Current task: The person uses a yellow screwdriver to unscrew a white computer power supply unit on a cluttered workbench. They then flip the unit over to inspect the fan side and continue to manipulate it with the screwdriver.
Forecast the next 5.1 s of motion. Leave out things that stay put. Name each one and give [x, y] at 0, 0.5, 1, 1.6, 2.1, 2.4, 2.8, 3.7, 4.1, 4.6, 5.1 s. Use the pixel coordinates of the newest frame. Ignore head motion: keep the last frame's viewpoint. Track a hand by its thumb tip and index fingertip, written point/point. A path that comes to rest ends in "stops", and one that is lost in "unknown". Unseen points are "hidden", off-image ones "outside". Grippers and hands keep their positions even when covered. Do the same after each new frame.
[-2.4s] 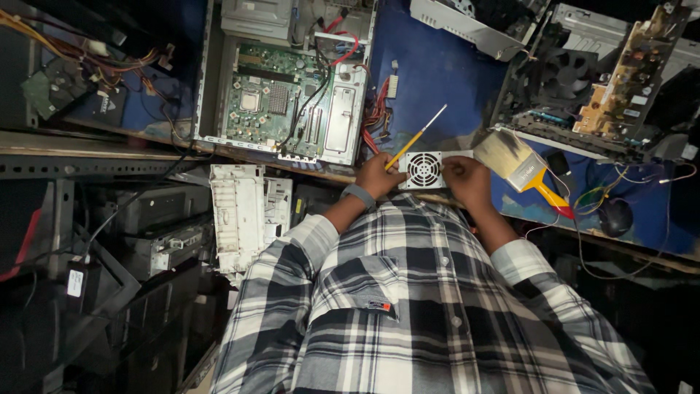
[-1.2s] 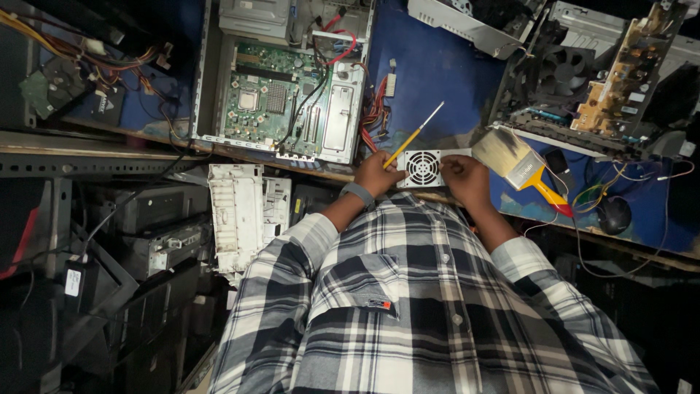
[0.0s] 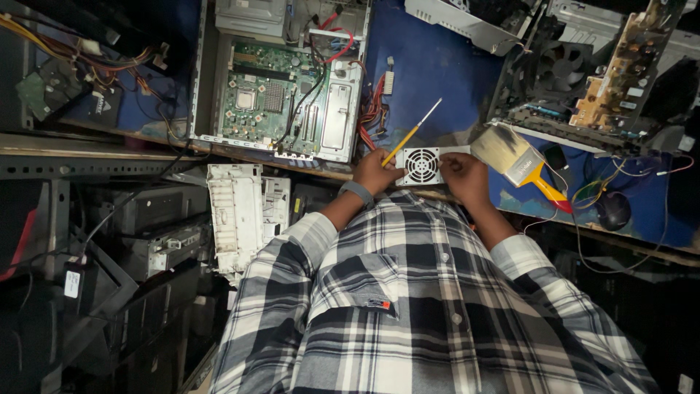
yellow screwdriver: [410, 134] [411, 133] [411, 132] [410, 132] [410, 132] [409, 132] [400, 134] [390, 130] stops
right hand: [442, 164]/[444, 157] [442, 163]/[443, 158] [442, 163]/[444, 157] [442, 162]/[443, 157] [431, 174]/[443, 159] [428, 174]/[441, 160] [431, 171]/[436, 163] [424, 168]/[429, 157] stops

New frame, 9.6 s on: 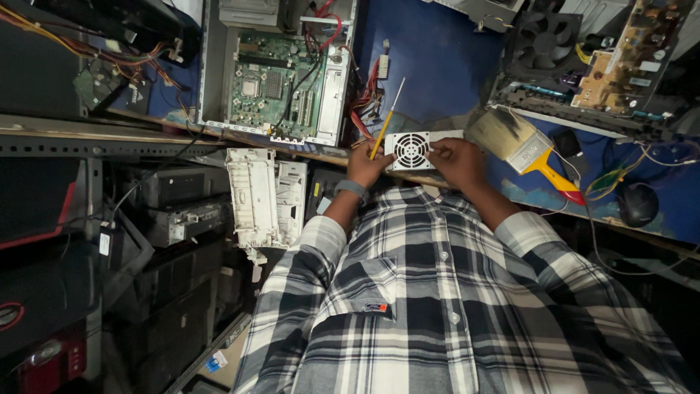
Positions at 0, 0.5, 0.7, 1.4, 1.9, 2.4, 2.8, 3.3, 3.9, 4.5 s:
yellow screwdriver: [388, 118] [388, 120] [389, 120] [391, 121] [396, 123] [403, 125] [403, 128] [395, 128] [402, 119] [408, 119]
white square fan grille: [410, 150] [411, 150] [411, 150] [411, 149] [411, 150] [410, 154] [412, 160] [415, 165] [412, 152] [413, 153]
right hand: [423, 152]/[429, 143] [423, 153]/[428, 142] [423, 153]/[429, 143] [424, 153]/[430, 144] [423, 152]/[431, 141] [419, 161]/[428, 147] [421, 169]/[432, 140] [437, 178]/[439, 175] [431, 156]/[431, 144] [435, 153]/[434, 141]

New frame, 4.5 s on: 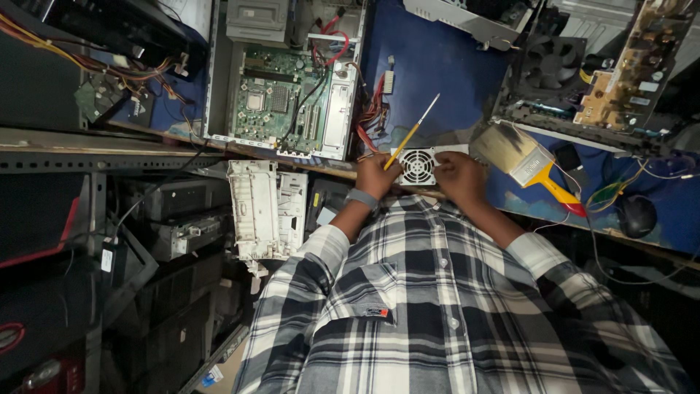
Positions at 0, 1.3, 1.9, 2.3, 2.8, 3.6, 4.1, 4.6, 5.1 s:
right hand: [438, 166]/[438, 155] [435, 166]/[438, 156] [434, 166]/[437, 156] [435, 166]/[437, 156] [435, 166]/[437, 156] [434, 165]/[437, 155] [434, 165]/[437, 155] [433, 166]/[437, 155] [442, 152]/[431, 157]

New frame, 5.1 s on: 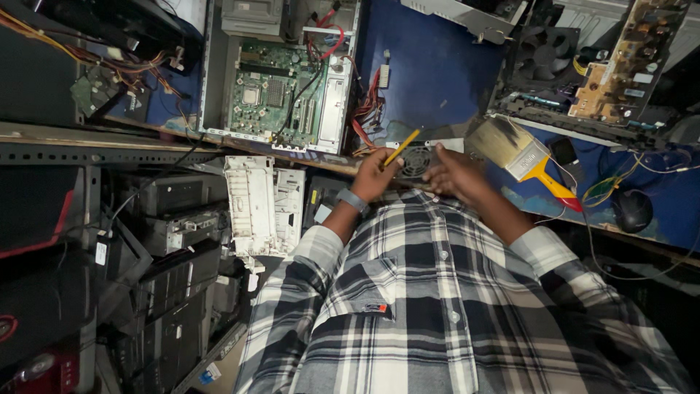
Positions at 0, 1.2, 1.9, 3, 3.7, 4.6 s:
yellow screwdriver: [413, 135] [398, 126] stops
left hand: [405, 159]/[404, 157] [395, 153]/[392, 146] stops
right hand: [438, 147]/[427, 151] [414, 167]/[426, 139] [423, 163]/[432, 138] stops

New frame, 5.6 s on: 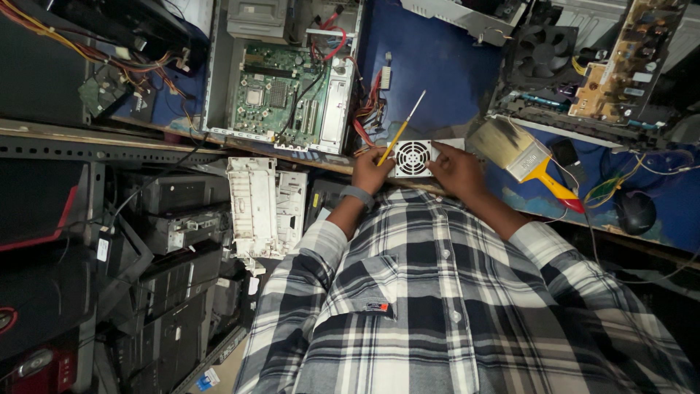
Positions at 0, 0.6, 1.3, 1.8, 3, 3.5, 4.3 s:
yellow screwdriver: [401, 128] [397, 126] [397, 127] [398, 127] [385, 163] [413, 172] [499, 180]
left hand: [397, 156]/[394, 150] [398, 156]/[392, 150] [398, 157]/[392, 150] [399, 156]/[392, 151] [384, 175]/[381, 171] [411, 186]/[415, 181] [431, 209]/[444, 190]
right hand: [426, 164]/[432, 142] [426, 163]/[433, 141] [426, 164]/[432, 142] [426, 163]/[433, 142] [461, 170]/[459, 165] [446, 217]/[449, 204] [476, 208]/[484, 210]

